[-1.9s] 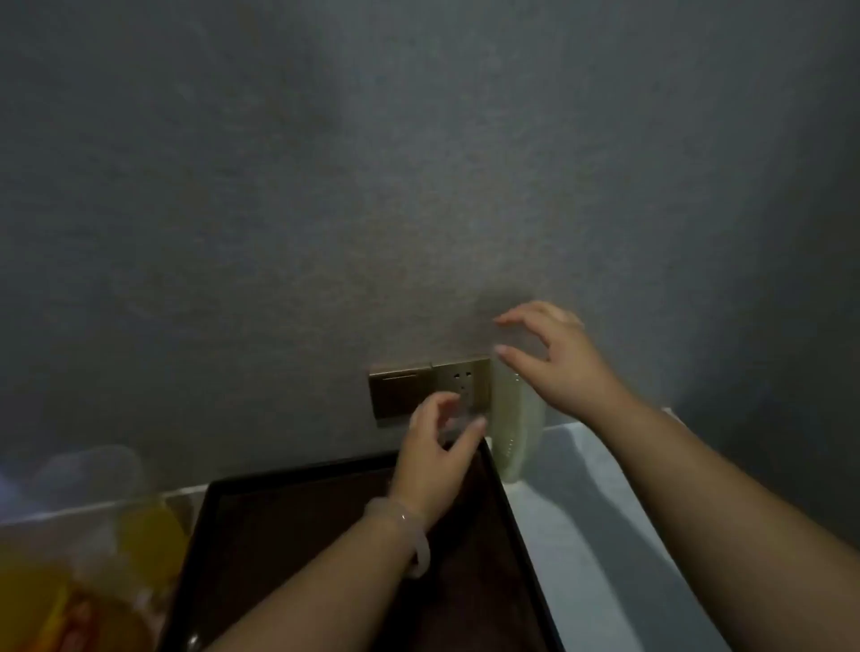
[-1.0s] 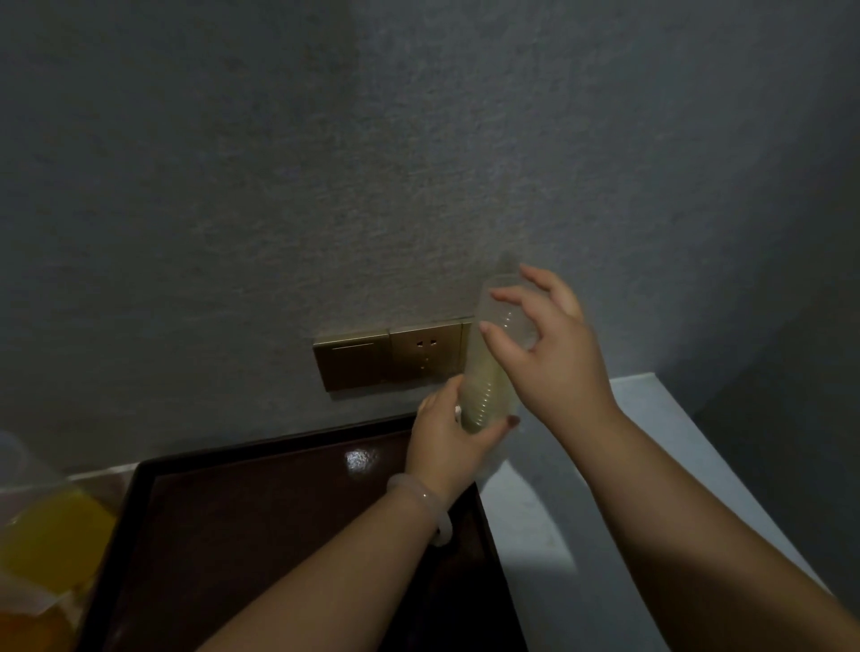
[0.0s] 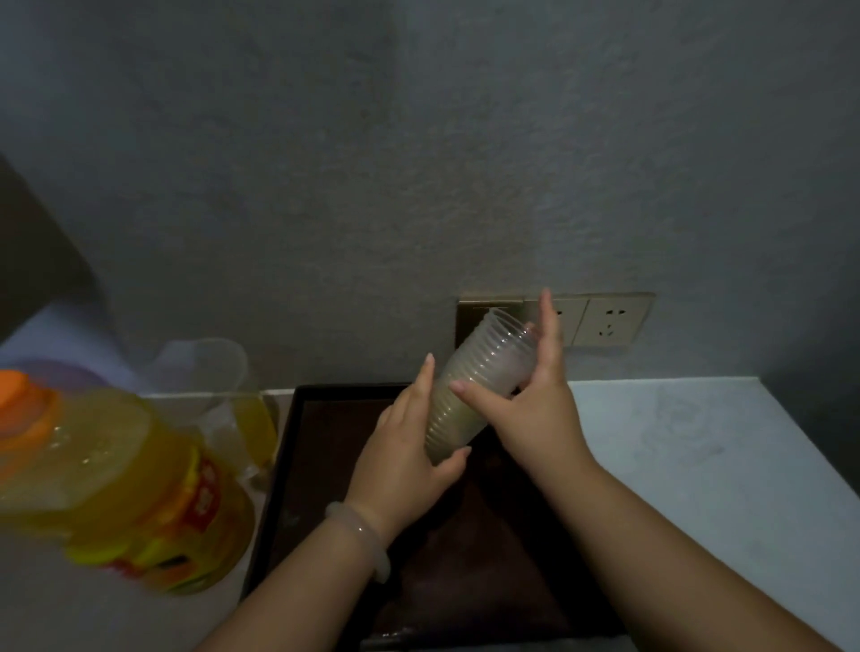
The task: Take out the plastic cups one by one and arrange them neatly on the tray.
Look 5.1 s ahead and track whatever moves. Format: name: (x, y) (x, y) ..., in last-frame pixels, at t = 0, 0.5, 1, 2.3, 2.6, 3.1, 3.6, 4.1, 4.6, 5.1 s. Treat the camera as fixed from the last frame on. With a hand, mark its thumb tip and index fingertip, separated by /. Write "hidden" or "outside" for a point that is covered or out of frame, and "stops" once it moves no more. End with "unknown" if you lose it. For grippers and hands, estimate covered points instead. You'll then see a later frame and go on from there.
stack of clear plastic cups: (477, 380) (452, 377) (448, 379) (473, 389) (472, 381) (465, 390) (472, 401) (466, 402) (458, 414) (455, 419)
clear plastic cup: hidden hidden hidden hidden hidden hidden (517, 340) (541, 397) stops
left hand: (472, 449)/(430, 354) (449, 439)/(417, 355) (464, 444)/(421, 344) (475, 449)/(489, 369) (463, 446)/(474, 370) (471, 446)/(475, 355) (474, 460)/(488, 365) (466, 458)/(480, 371) (458, 466)/(468, 385) (453, 473)/(465, 390)
right hand: (448, 386)/(544, 284) (429, 385)/(501, 282) (478, 340)/(459, 368) (499, 350)/(481, 355) (512, 327)/(494, 337) (487, 356)/(487, 373) (537, 323)/(521, 338) (531, 394)/(531, 391) (533, 407)/(535, 396) (529, 405)/(535, 383)

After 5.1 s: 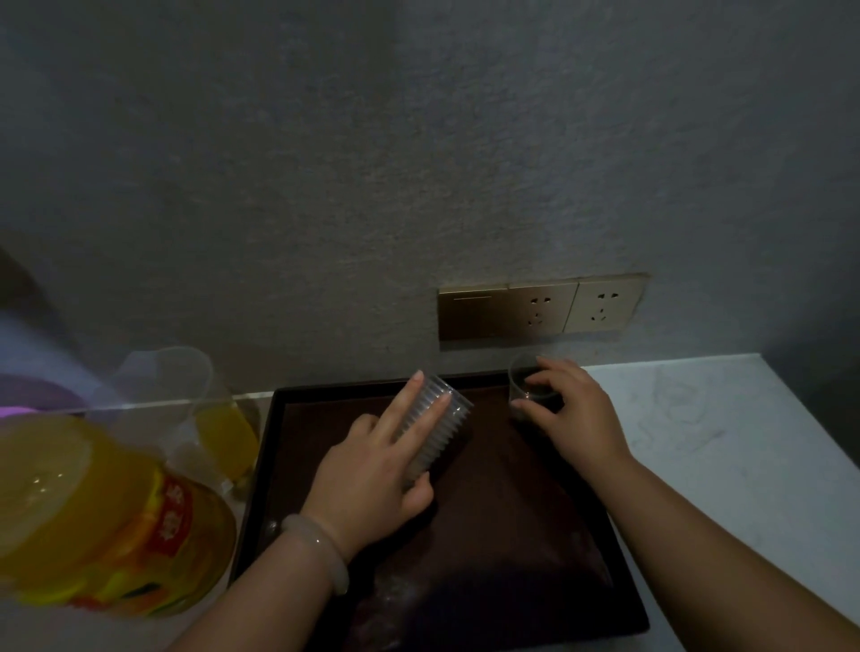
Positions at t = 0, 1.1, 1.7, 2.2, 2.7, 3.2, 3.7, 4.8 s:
stack of clear plastic cups: (434, 425) (409, 446) (412, 434) (394, 439) (396, 446) (393, 447) (370, 454) (347, 457)
clear plastic cup: hidden (458, 372) (450, 379) (478, 353) (468, 399) (471, 384) (471, 384) hidden
left hand: (434, 482)/(444, 392) (415, 497)/(426, 402) (418, 491)/(426, 385) (402, 491)/(406, 395) (404, 499)/(410, 400) (392, 501)/(402, 404) (370, 509)/(384, 414) (357, 506)/(358, 410)
right hand: (516, 401)/(523, 377) (472, 339)/(485, 306) (430, 376)/(435, 346) (477, 345)/(501, 296) (457, 404)/(468, 345) (405, 400)/(416, 363) (388, 432)/(391, 381) (402, 420)/(412, 350)

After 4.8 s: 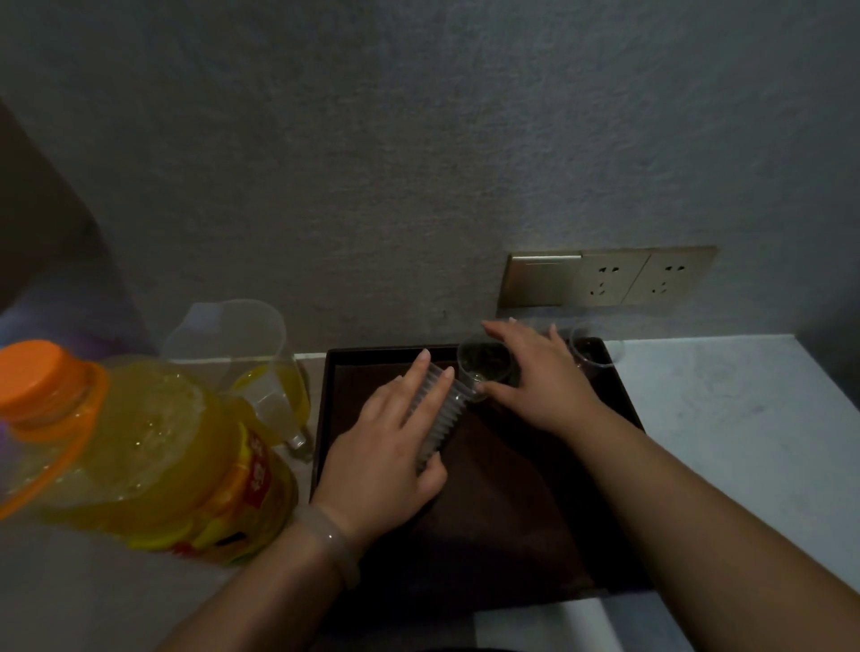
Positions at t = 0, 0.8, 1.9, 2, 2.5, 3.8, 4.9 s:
stack of clear plastic cups: (435, 414) (437, 417) (437, 411) (438, 411) (441, 417) (437, 432) (435, 443)
left hand: (443, 462)/(448, 368) (442, 464)/(444, 369) (445, 452)/(445, 362) (445, 454)/(447, 363) (447, 460)/(448, 369) (441, 480)/(442, 386) (437, 490)/(446, 387)
right hand: (474, 382)/(484, 313) (472, 379)/(477, 316) (508, 366)/(529, 294) (529, 368)/(552, 299) (525, 362)/(536, 306) (442, 393)/(436, 359) (428, 374)/(415, 325)

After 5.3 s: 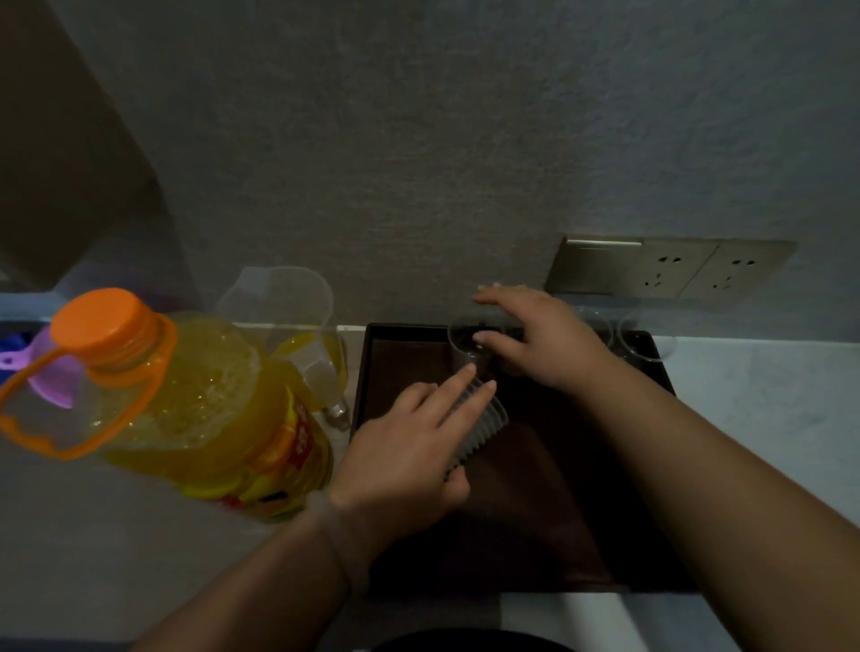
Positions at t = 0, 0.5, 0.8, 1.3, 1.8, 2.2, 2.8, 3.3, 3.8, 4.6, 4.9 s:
stack of clear plastic cups: (473, 426) (450, 456) (439, 450) (415, 463) (412, 464) (409, 458) (412, 476) (393, 491) (390, 500) (394, 486) (395, 480)
clear plastic cup: hidden hidden hidden (438, 339) (401, 351) (398, 340) stops
clear plastic cup: hidden hidden hidden hidden hidden hidden hidden (437, 388) (410, 393) (402, 380) (403, 381)
left hand: (474, 465)/(504, 369) (432, 504)/(463, 417) (416, 506)/(441, 413) (395, 516)/(420, 421) (381, 525)/(416, 429) (383, 525)/(415, 427) (387, 523)/(407, 435) (372, 541)/(386, 452) (365, 550)/(382, 460) (380, 526)/(398, 430) (386, 514)/(403, 419)
right hand: (476, 336)/(471, 292) (468, 447)/(450, 392) (466, 424)/(456, 375) (445, 366)/(456, 283) (396, 367)/(391, 302) (395, 363)/(405, 295) (427, 457)/(418, 409) (423, 412)/(437, 339) (391, 419)/(399, 350) (387, 404)/(398, 343) (388, 403)/(401, 348)

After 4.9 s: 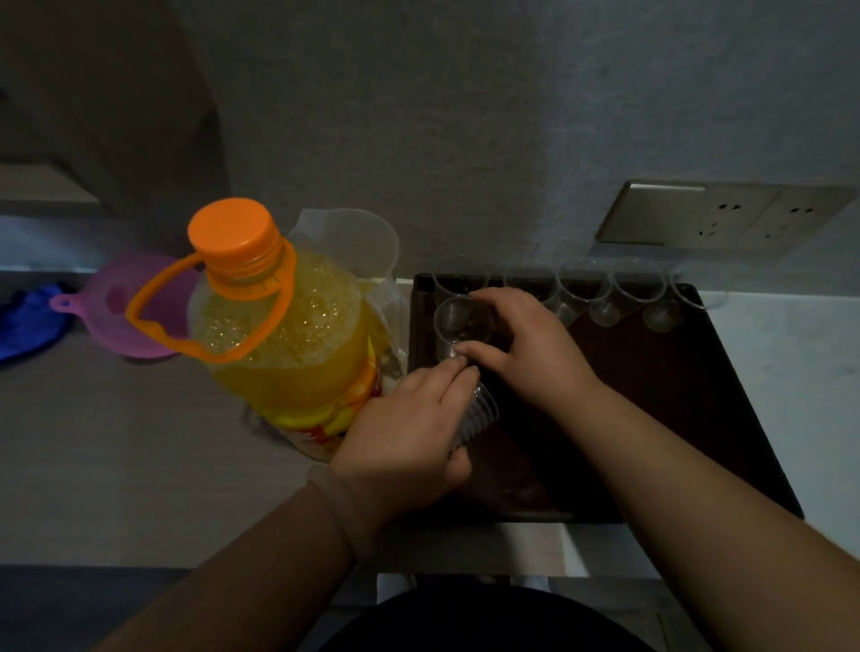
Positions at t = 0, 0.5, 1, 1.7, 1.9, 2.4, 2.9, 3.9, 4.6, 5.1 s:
stack of clear plastic cups: (472, 414) (488, 420) (500, 418) (513, 426) (513, 423) (515, 421) (527, 415) (572, 412) (580, 411) (594, 404)
clear plastic cup: hidden hidden hidden hidden hidden hidden hidden (647, 348) (605, 339) (611, 331)
left hand: (464, 445)/(476, 358) (490, 442)/(508, 349) (507, 442)/(522, 349) (519, 440)/(537, 349) (519, 437)/(534, 347) (521, 434)/(535, 345) (536, 434)/(541, 345) (568, 450)/(563, 372) (578, 445)/(570, 368) (588, 439)/(581, 361)
right hand: (458, 344)/(467, 291) (500, 387)/(482, 368) (519, 384)/(507, 361) (530, 358)/(544, 306) (520, 355)/(533, 303) (525, 349)/(541, 299) (560, 348)/(574, 314) (633, 356)/(656, 304) (592, 352)/(605, 301) (634, 341)/(638, 310)

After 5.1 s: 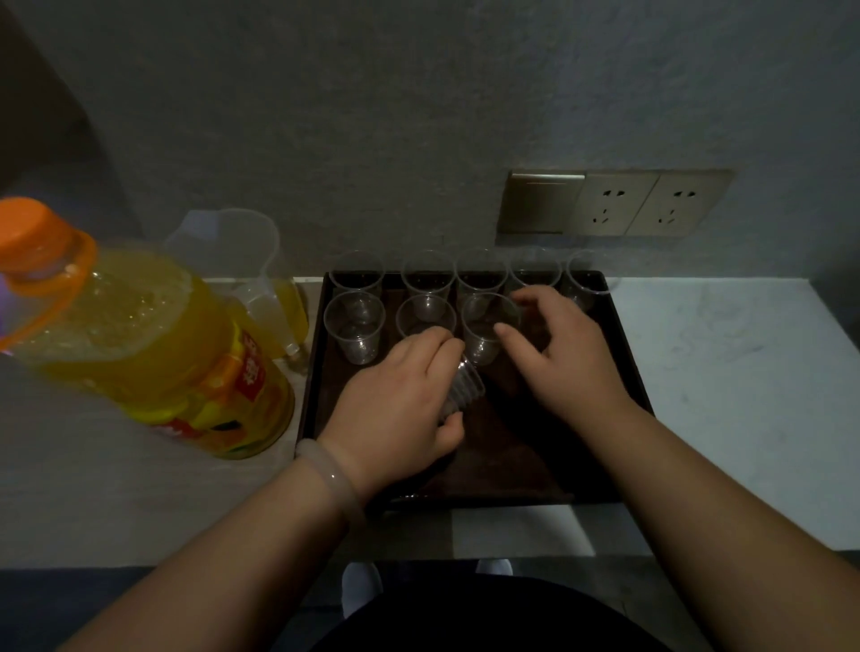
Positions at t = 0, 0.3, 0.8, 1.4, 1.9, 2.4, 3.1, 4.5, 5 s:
stack of clear plastic cups: (460, 389) (481, 381) (483, 380) (491, 387) (498, 386) (519, 385) (521, 376) (510, 388) (541, 395)
clear plastic cup: hidden hidden (516, 352) (547, 325) (548, 324) (553, 316) stops
left hand: (453, 423)/(448, 347) (472, 418)/(475, 342) (483, 414)/(483, 337) (486, 417)/(486, 344) (498, 417)/(492, 328) (530, 409)/(516, 318) (534, 403)/(521, 313) (513, 432)/(503, 348) (552, 419)/(549, 326)
right hand: (495, 325)/(504, 295) (488, 370)/(478, 344) (535, 336)/(542, 309) (532, 336)/(551, 288) (542, 329)/(554, 289) (522, 377)/(506, 318) (530, 365)/(518, 315) (617, 322)/(618, 278) (591, 340)/(611, 284)

